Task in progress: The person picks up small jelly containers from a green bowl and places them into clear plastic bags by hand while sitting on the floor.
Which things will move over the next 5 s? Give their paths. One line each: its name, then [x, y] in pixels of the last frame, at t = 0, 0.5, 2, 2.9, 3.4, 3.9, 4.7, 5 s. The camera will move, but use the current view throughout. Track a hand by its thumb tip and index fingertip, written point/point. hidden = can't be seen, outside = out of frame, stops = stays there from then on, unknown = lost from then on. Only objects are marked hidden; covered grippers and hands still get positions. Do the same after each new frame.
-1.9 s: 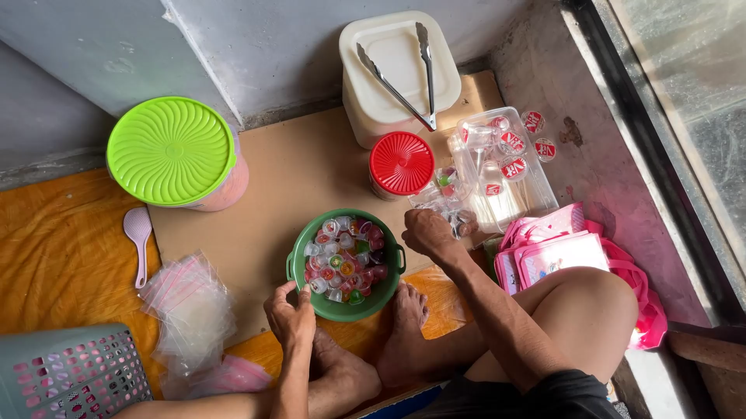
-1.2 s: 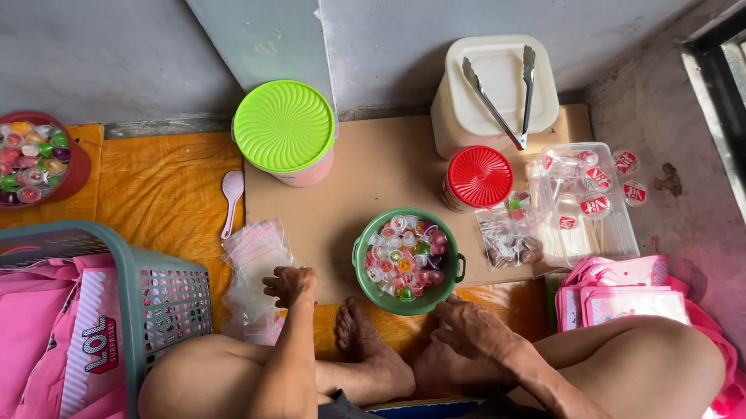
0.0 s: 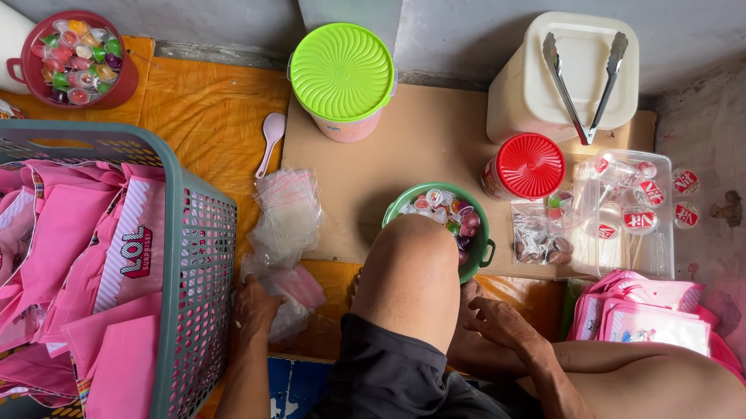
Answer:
clear plastic zip bag: hidden hidden [435, 290] [391, 272] [380, 257] [390, 255] [381, 246] [385, 245]
orange jelly cup: [430, 239] [430, 239] [430, 239] [430, 239] [421, 251] [411, 265] hidden hidden
left hand: [287, 301]/[253, 284] [254, 286]/[259, 281] [428, 283]/[424, 275] [402, 258]/[408, 257] [390, 240]/[393, 241] [401, 240]/[403, 241] [395, 229]/[396, 228] [398, 228]/[400, 229]
right hand: [468, 325]/[468, 312] [469, 323]/[471, 308] [439, 294]/[449, 307] [423, 290]/[427, 287] [436, 246]/[437, 240] [425, 262]/[423, 267] [443, 260]/[438, 257] [439, 255]/[439, 255]

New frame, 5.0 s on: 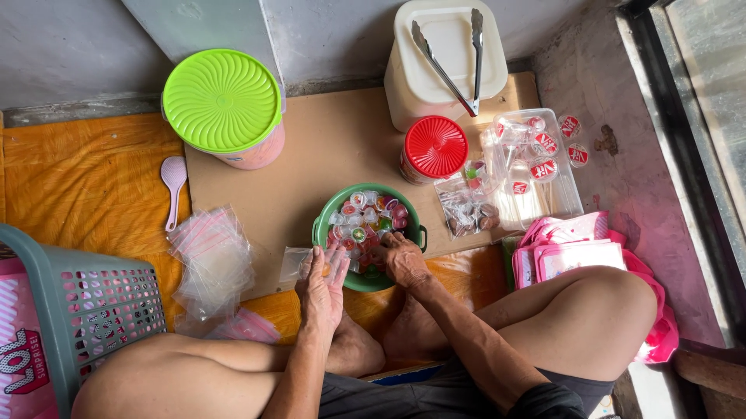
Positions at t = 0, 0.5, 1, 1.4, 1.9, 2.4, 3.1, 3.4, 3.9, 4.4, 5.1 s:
clear plastic zip bag: [309, 265] [309, 264] [326, 263] stops
orange jelly cup: hidden hidden hidden hidden [313, 244] [316, 246] [305, 251] [304, 251] [301, 252] [299, 255] [306, 251]
pale clear jelly cup: hidden [380, 250] [359, 271] [346, 255] [335, 257] [331, 262] hidden hidden hidden hidden hidden
red jelly cup: hidden hidden hidden hidden hidden hidden hidden hidden [365, 258] [352, 261] [339, 260]
left hand: [317, 244]/[322, 244] [317, 245]/[322, 244] [339, 248]/[335, 239] [335, 249]/[328, 234] [323, 249]/[335, 234] [315, 249]/[327, 234] [324, 249]/[311, 238] [335, 251]/[310, 240] [335, 251]/[310, 244] [332, 248]/[308, 248] [345, 247]/[316, 240]
right hand: [375, 255]/[376, 255] [371, 252]/[371, 254] [355, 265]/[355, 262] [356, 258]/[352, 251] [354, 268]/[342, 267] [353, 271]/[340, 277] [380, 245]/[377, 236] [365, 269]/[357, 252] [369, 252]/[368, 252] [359, 255]/[359, 255] [365, 252]/[360, 242]

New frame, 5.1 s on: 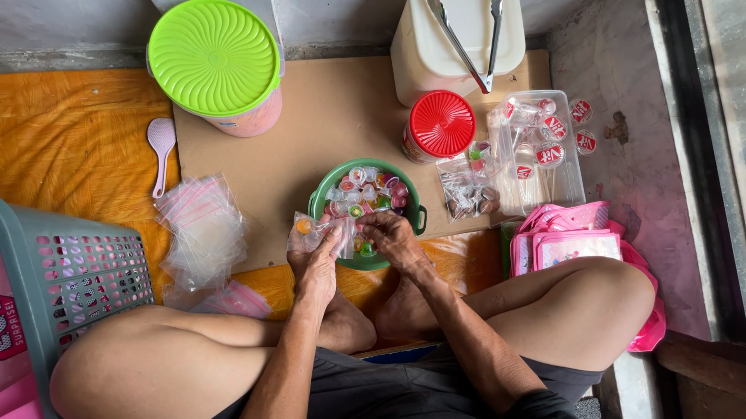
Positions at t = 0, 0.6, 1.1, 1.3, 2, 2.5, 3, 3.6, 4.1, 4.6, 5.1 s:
clear plastic zip bag: [321, 235] [317, 235] [314, 238] [316, 238] [325, 234] [333, 228] [347, 232] [340, 231] [341, 228] [358, 239] [364, 236]
orange jelly cup: [303, 226] [298, 226] [296, 230] [302, 229] [307, 221] [314, 221] [331, 224] [321, 224] [319, 225] [339, 241] [358, 256]
green jelly cup: [366, 248] [363, 239] [360, 231] [351, 236] [332, 241] [343, 242] [353, 243] [349, 239] [353, 237] [371, 238] [371, 235]
left hand: [344, 223]/[313, 215] [337, 224]/[307, 218] [336, 221]/[310, 222] [344, 223]/[316, 220] [328, 220]/[316, 212] [340, 223]/[323, 205] [352, 224]/[339, 213] [341, 224]/[325, 216] [347, 223]/[328, 217] [345, 227]/[341, 215] [358, 224]/[360, 234]
right hand: [365, 229]/[359, 219] [360, 257]/[367, 250] [358, 239]/[364, 221] [349, 244]/[358, 234] [353, 246]/[345, 245] [358, 231]/[350, 234] [358, 232]/[355, 233] [365, 208]/[352, 231] [367, 218]/[368, 222] [377, 214]/[392, 201] [381, 219]/[391, 206]

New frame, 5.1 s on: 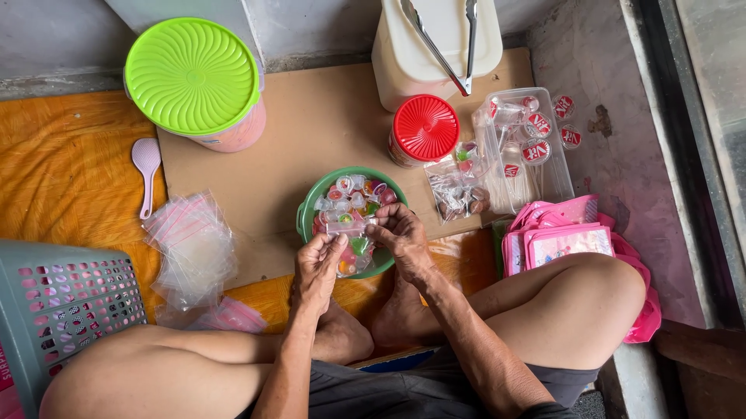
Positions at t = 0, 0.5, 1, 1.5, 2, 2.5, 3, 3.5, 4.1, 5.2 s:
clear plastic zip bag: [351, 247] [353, 249] [353, 245] [355, 246] [357, 248] [356, 247] [355, 247] [353, 242] [359, 241] [376, 254]
green jelly cup: [359, 244] [359, 245] [358, 245] [360, 246] [362, 250] [361, 250] [357, 256] [364, 253] [373, 249] [383, 265]
left hand: [344, 235]/[347, 245] [344, 235]/[344, 245] [348, 234]/[349, 233] [352, 232]/[353, 231] [356, 233]/[358, 234] [354, 235]/[355, 238] [359, 237]/[343, 224] [351, 240]/[329, 220] [344, 238]/[326, 226] [369, 247]/[357, 232]
right hand: [367, 229]/[377, 214] [367, 228]/[379, 217] [363, 232]/[373, 218] [364, 231]/[374, 219] [357, 235]/[367, 219] [358, 235]/[369, 220] [358, 238]/[364, 226] [366, 234]/[375, 223] [379, 229]/[390, 219] [384, 255]/[383, 254]

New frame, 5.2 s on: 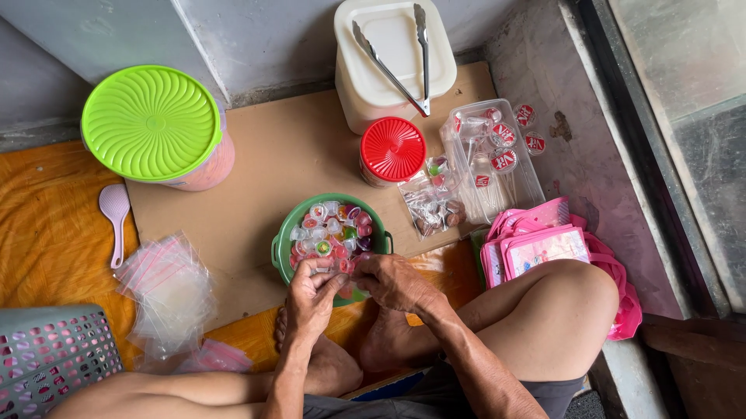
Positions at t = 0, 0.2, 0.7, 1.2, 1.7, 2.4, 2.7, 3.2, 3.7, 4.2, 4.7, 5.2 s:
clear plastic zip bag: [351, 283] [369, 288] [440, 169] [424, 198] stops
clear plastic zip bag: hidden hidden hidden hidden hidden hidden hidden hidden outside [301, 368] [315, 304] [319, 316]
green jelly cup: [360, 292] [376, 296] [432, 167] [417, 192] stops
left hand: [342, 276]/[329, 263] [344, 269]/[340, 251] [300, 259]/[296, 250] [272, 268]/[265, 264] outside [187, 393]/[174, 397] [160, 395]/[163, 402] [174, 395]/[157, 395] outside [320, 350]/[291, 275] [349, 313]/[322, 284] [323, 308]/[312, 294]
right hand: [357, 283]/[356, 283] [377, 280]/[373, 283] [445, 178]/[448, 179] [417, 209]/[422, 220] [383, 278]/[399, 265] [386, 307]/[404, 292] [383, 303]/[403, 289] [387, 307]/[405, 292] [367, 300]/[375, 297] [323, 355]/[318, 319] [342, 307]/[348, 308] [331, 316]/[343, 321]

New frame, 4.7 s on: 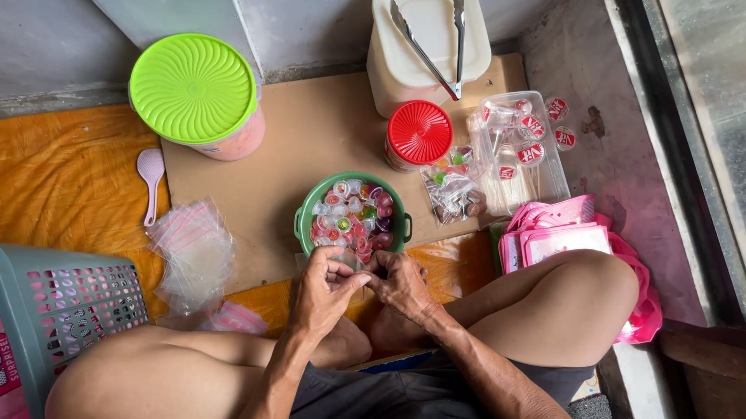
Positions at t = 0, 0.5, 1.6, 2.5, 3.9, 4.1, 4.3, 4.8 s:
clear plastic zip bag: [332, 268] [335, 279] [321, 272] [274, 260] [268, 248] [268, 248] [275, 245] [292, 240]
pink jelly cup: hidden hidden hidden hidden hidden [333, 228] [322, 231] [318, 245]
left hand: [364, 278]/[340, 249] [339, 272]/[330, 258] [312, 251]/[312, 250] [258, 240]/[274, 243] [283, 235]/[280, 230] [282, 234]/[281, 229] [291, 231]/[290, 227] [313, 235]/[306, 218]
right hand: [358, 273]/[363, 275] [347, 280]/[358, 286] [337, 288]/[346, 268] [320, 245]/[319, 231] [326, 238]/[324, 230] [323, 237]/[329, 232] [325, 238]/[329, 239] [326, 242]/[323, 238]

